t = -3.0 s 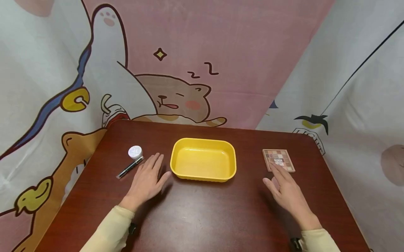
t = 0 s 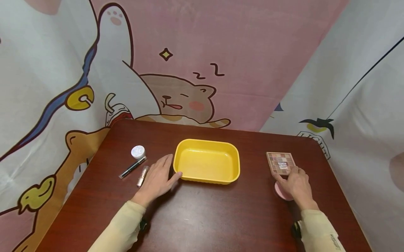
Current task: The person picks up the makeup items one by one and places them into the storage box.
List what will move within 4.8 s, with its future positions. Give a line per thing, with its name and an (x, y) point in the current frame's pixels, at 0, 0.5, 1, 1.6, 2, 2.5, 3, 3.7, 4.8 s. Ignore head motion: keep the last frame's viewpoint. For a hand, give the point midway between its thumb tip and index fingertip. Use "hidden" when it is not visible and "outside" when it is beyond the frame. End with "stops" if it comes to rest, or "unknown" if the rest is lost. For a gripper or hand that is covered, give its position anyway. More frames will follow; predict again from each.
square eyeshadow palette: (282, 164) (282, 164) (282, 164) (282, 164) (283, 165) (282, 162) (278, 160) (271, 158) (261, 155)
right hand: (290, 173) (289, 173) (289, 172) (289, 174) (290, 174) (290, 173) (286, 170) (281, 166) (272, 163)

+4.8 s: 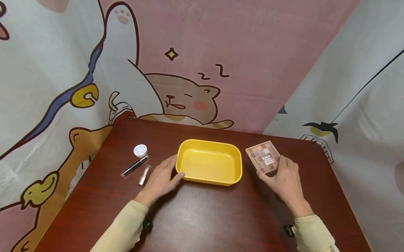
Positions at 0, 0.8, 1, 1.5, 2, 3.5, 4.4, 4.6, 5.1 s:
square eyeshadow palette: (264, 157) (254, 157) (250, 157) (243, 159) (237, 160) (217, 161) (201, 162) (198, 163) (195, 165)
right hand: (275, 166) (266, 166) (262, 166) (254, 167) (247, 167) (227, 165) (212, 164) (209, 165) (204, 167)

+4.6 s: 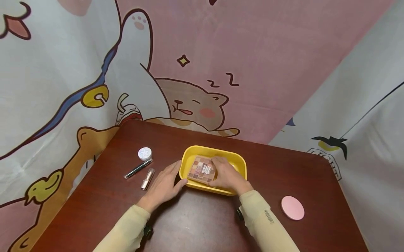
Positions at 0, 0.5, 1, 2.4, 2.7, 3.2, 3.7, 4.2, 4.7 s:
right hand: (213, 173) (209, 174) (208, 176) (227, 167) (238, 168) (251, 171) (262, 173) (273, 177) (279, 179)

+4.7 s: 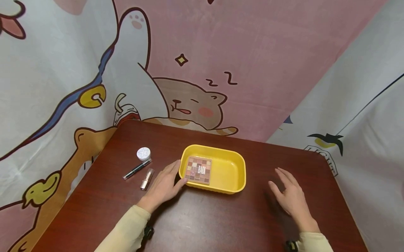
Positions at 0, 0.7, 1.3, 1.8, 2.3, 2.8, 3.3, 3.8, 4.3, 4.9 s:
round pink makeup puff: (291, 204) (291, 204) (291, 204) (291, 204) (291, 204) (291, 204) (291, 203) (291, 204) (287, 200) (281, 195)
right hand: (278, 176) (284, 180) (288, 183) (291, 187) (293, 192) (293, 198) (293, 201) (293, 201) (289, 199) (284, 193)

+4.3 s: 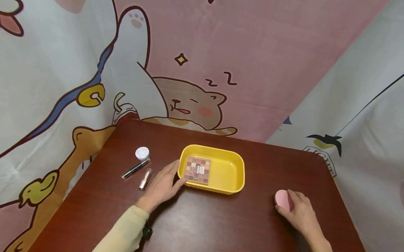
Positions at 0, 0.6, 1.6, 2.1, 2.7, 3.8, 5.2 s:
round pink makeup puff: (285, 201) (280, 195) (275, 188) (272, 185) (268, 183) (260, 179) (252, 176)
right hand: (288, 200) (283, 194) (278, 187) (275, 184) (272, 182) (263, 178) (254, 175)

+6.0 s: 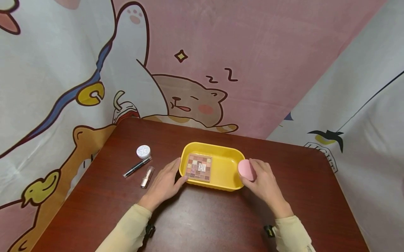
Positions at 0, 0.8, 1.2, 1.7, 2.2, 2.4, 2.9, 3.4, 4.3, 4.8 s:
round pink makeup puff: (247, 170) (242, 169) (238, 168) (234, 167) (230, 166) (229, 166) (227, 167) (225, 167) (223, 166) (221, 166)
right hand: (250, 170) (244, 168) (240, 168) (236, 167) (232, 166) (231, 166) (229, 166) (227, 166) (225, 164) (224, 165)

